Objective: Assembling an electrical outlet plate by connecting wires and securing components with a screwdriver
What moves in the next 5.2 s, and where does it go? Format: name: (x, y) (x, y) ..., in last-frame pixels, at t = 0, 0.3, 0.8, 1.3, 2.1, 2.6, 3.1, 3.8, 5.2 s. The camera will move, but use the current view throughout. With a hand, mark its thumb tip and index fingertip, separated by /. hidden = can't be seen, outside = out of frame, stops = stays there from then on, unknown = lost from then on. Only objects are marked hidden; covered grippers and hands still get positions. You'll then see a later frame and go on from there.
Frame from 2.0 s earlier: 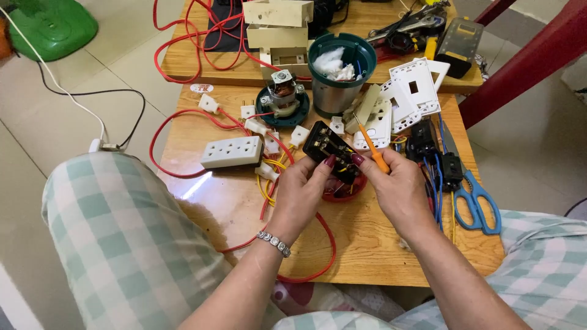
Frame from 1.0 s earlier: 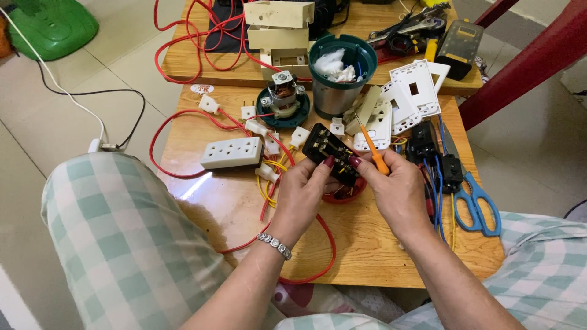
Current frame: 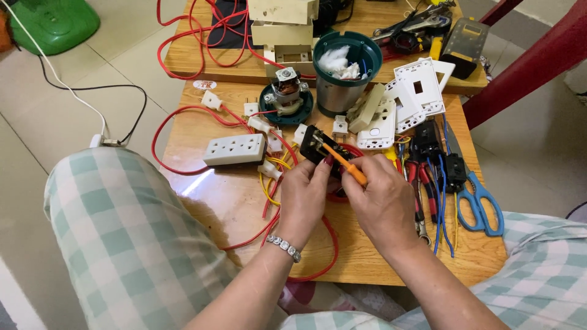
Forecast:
black socket base with brass contacts: (327, 152) (324, 153) (334, 162) (341, 165) (353, 153) (352, 150) (349, 154) stops
orange tester screwdriver: (342, 161) (360, 159) (371, 164) (374, 173) (386, 145) (385, 145) (380, 148) stops
left hand: (327, 162)/(334, 171) (320, 158)/(327, 172) (323, 161)/(330, 171) (330, 163)/(336, 170) (337, 161)/(332, 152) (341, 170)/(344, 156) (332, 167)/(340, 161) (324, 165)/(333, 160) (330, 165)/(337, 163)
right hand: (349, 172)/(350, 168) (351, 169)/(352, 164) (370, 161)/(362, 170) (365, 162)/(365, 171) (373, 146)/(370, 166) (372, 145)/(368, 164) (368, 148)/(364, 168) stops

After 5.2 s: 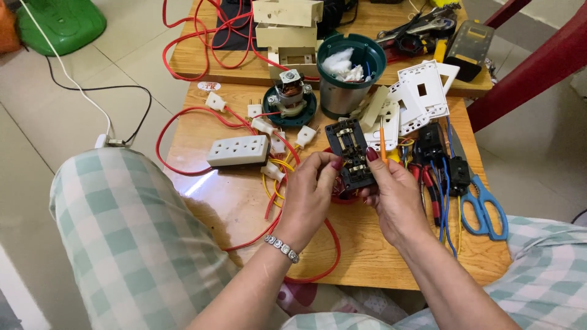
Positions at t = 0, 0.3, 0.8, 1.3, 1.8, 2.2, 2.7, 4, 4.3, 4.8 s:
black socket base with brass contacts: (351, 155) (347, 155) (342, 155) (344, 155) (346, 155) (315, 137) (316, 143) (328, 143) stops
orange tester screwdriver: (382, 148) (379, 147) (375, 147) (377, 148) (378, 149) (365, 159) (364, 178) (357, 182) (353, 181) (357, 185)
left hand: (333, 165)/(340, 162) (333, 164)/(336, 162) (331, 162)/(320, 152) (331, 172)/(323, 153) (337, 166)/(336, 160) (316, 151)/(309, 138) (313, 158)/(311, 143) (322, 162)/(322, 145) (321, 162)/(322, 144) (320, 168)/(323, 150)
right hand: (369, 151)/(366, 168) (366, 151)/(363, 168) (361, 152)/(359, 168) (362, 153)/(359, 167) (364, 152)/(361, 170) (371, 177)/(364, 158) (369, 190)/(363, 171) (374, 188)/(365, 206) (369, 190)/(363, 200) (372, 193)/(363, 205)

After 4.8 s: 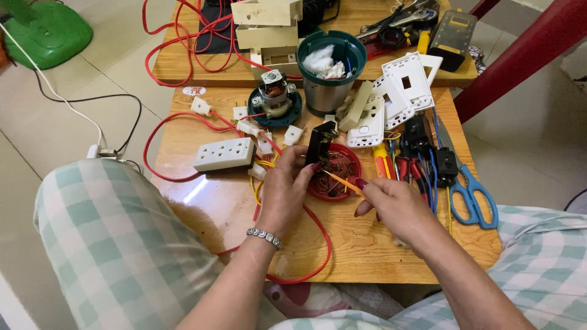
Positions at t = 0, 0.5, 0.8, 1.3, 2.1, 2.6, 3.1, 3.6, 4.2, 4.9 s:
black socket base with brass contacts: (319, 148) (319, 147) (318, 148) (316, 149) (306, 148) (327, 158) (310, 156) (299, 158) (316, 167) (316, 166)
cream socket cover: (356, 105) (356, 105) (356, 105) (356, 105) (356, 105) (356, 105) (356, 105) (356, 105) (362, 95) (368, 124)
orange tester screwdriver: (349, 184) (348, 183) (345, 183) (344, 185) (362, 151) (355, 162) (365, 159) (336, 189) stops
left hand: (311, 168)/(313, 151) (311, 167)/(313, 149) (311, 168)/(311, 150) (310, 167)/(310, 150) (297, 156)/(298, 145) (318, 161)/(320, 154) (312, 154)/(304, 150) (301, 155)/(294, 151) (315, 163)/(313, 159) (314, 171)/(314, 158)
right hand: (364, 191)/(356, 203) (353, 196)/(359, 188) (361, 193)/(354, 198) (356, 191)/(344, 180) (371, 162)/(364, 150) (343, 158)/(348, 170) (367, 168)/(364, 160) (346, 169)/(349, 156) (354, 120)/(357, 110) (387, 153)/(389, 132)

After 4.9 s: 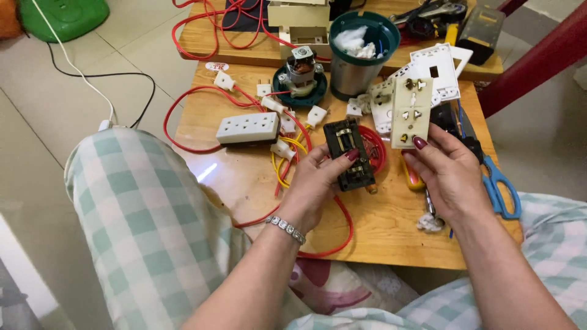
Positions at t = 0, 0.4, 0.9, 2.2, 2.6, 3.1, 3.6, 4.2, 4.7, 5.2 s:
black socket base with brass contacts: (349, 154) (346, 160) (346, 159) (340, 152) (334, 146) (370, 154) (372, 177) (344, 142) (355, 140) (356, 141)
cream socket cover: (411, 113) (415, 126) (390, 141) (353, 149) (337, 142) (374, 151) (380, 180) (359, 147) (372, 144) (374, 146)
left hand: (348, 158)/(345, 146) (329, 154)/(340, 153) (331, 154)/(338, 152) (324, 136)/(333, 135) (332, 140)/(318, 132) (340, 139)/(347, 142) (375, 172)/(371, 162) (364, 162)/(350, 144) (386, 171)/(364, 152) (384, 170)/(366, 142)
right hand: (421, 147)/(422, 126) (424, 157)/(423, 135) (407, 161)/(408, 144) (381, 161)/(380, 153) (376, 153)/(379, 150) (408, 140)/(400, 135) (408, 144)/(397, 132) (351, 181)/(364, 156) (367, 181)/(377, 143) (358, 181)/(370, 156)

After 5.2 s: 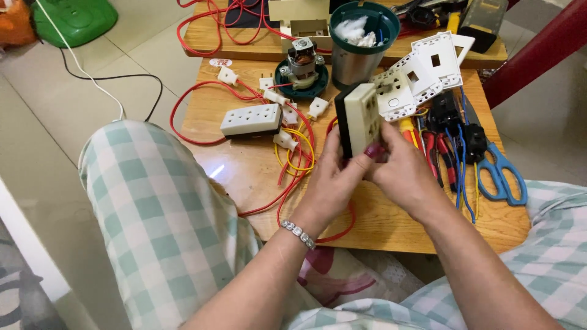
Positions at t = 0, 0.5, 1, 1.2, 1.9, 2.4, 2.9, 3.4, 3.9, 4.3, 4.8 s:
black socket base with brass contacts: (348, 123) (342, 119) (342, 117) (341, 117) (355, 123) (366, 140) (326, 131) (322, 133) (301, 138) (300, 137) (305, 138)
cream socket cover: (362, 120) (361, 115) (358, 117) (357, 116) (365, 128) (373, 141) (329, 127) (326, 129) (308, 134) stops
orange tester screwdriver: (366, 155) (366, 155) (366, 155) (366, 155) (366, 155) (366, 155) (366, 155) (366, 155) (352, 140) (355, 136) (364, 160)
red bowl of screws and wire scraps: (354, 144) (354, 144) (354, 144) (354, 144) (354, 144) (354, 144) (354, 144) (354, 144) (354, 144) (354, 144) (360, 163)
left hand: (376, 147)/(357, 123) (339, 130)/(340, 117) (351, 135)/(345, 116) (348, 137)/(344, 120) (362, 149)/(353, 126) (366, 148)/(361, 132) (326, 128)/(326, 133) (339, 133)/(323, 128) (320, 138)/(301, 133) stops
right hand: (353, 163)/(363, 138) (354, 150)/(370, 120) (344, 161)/(364, 110) (345, 160)/(366, 105) (374, 126)/(378, 92) (380, 114)/(377, 109) (357, 142)/(357, 137) (344, 152)/(350, 145) (353, 162)/(364, 151) (376, 143)/(369, 134) (381, 198)/(379, 199)

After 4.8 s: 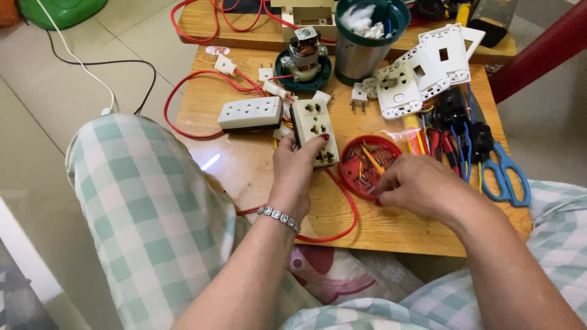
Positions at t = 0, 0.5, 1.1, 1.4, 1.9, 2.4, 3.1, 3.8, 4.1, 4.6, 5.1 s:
black socket base with brass contacts: (308, 135) (325, 140) (341, 145) (346, 146) (342, 145) (340, 143) (337, 132) (336, 133) (335, 132) (338, 131) (343, 136)
cream socket cover: (315, 132) (334, 141) (350, 145) (356, 147) (352, 147) (350, 145) (351, 137) (351, 137) (350, 136) (353, 135) (358, 141)
orange tester screwdriver: (374, 162) (392, 194) stops
red bowl of screws and wire scraps: (371, 167) (375, 180) stops
small metal screw: hidden hidden (384, 130) (373, 134) (364, 137) (362, 139) hidden hidden hidden hidden hidden
left hand: (325, 137)/(307, 131) (345, 150)/(327, 136) (359, 159)/(328, 124) (359, 165)/(346, 135) (356, 166)/(343, 132) (353, 164)/(344, 136) (346, 162)/(343, 126) (345, 163)/(342, 130) (345, 163)/(341, 130) (348, 162)/(344, 127) (352, 169)/(347, 135)
right hand: (385, 200)/(383, 200) (368, 187)/(364, 181) (400, 141)/(389, 125) (387, 144)/(383, 130) (377, 146)/(375, 134) (374, 150)/(371, 138) (368, 146)/(368, 156) (363, 148)/(369, 154) (363, 143)/(364, 160) (363, 143)/(364, 148) (373, 135)/(375, 147)

